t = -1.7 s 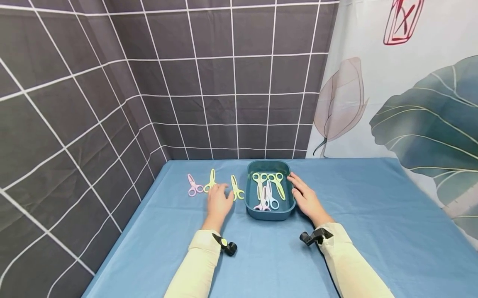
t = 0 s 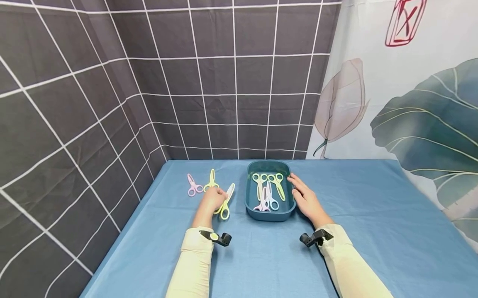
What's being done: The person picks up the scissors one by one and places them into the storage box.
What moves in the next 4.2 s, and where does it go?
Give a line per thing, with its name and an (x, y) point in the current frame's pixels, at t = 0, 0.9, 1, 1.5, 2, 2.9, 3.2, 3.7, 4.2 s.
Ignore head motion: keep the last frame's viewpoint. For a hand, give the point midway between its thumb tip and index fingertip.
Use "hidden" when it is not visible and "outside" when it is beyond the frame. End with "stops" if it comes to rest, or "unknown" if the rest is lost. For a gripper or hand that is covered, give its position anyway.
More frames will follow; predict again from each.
yellow-green safety scissors: (226, 203) (227, 194) (228, 194) (231, 193) (235, 190) (256, 170) (260, 170) (262, 172) (264, 178)
left hand: (229, 198) (229, 186) (229, 185) (232, 183) (239, 179) (261, 163) (264, 165) (263, 172) (264, 180)

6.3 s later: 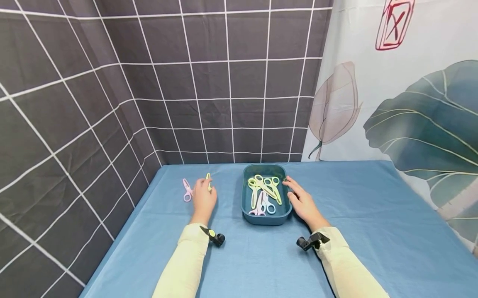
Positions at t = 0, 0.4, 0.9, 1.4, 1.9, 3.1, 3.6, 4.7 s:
pink safety scissors: (189, 190) (189, 190) (187, 188) (182, 193) (183, 201) (207, 178) (239, 179) (276, 197)
left hand: (214, 183) (192, 185) (193, 190) (185, 192) (187, 209) (210, 186) (244, 186) (279, 202)

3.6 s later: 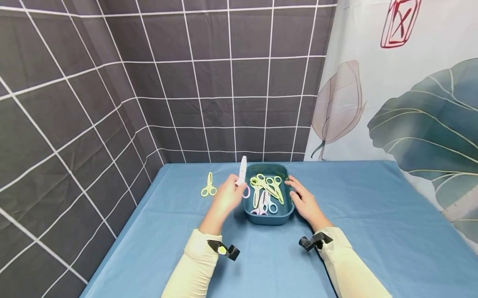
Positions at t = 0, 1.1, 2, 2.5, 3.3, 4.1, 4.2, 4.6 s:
pink safety scissors: (241, 179) (278, 197) (276, 201) (278, 203) stops
left hand: (246, 185) (281, 202) (278, 209) (279, 206) (281, 206) (280, 205) (280, 203) (264, 185)

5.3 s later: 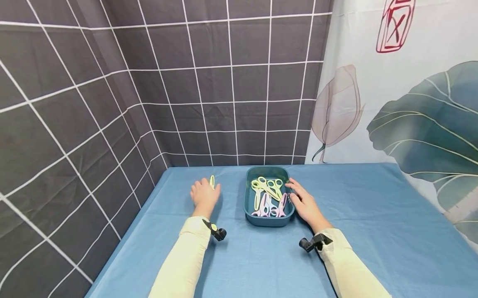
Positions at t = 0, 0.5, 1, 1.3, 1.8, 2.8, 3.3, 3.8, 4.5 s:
yellow-green safety scissors: (212, 184) (213, 187) (215, 191) (215, 192) (219, 193) (232, 170) (259, 179) (264, 190) (267, 200)
left hand: (215, 185) (217, 193) (217, 194) (216, 192) (218, 192) (231, 168) (259, 175) (265, 184) (264, 192)

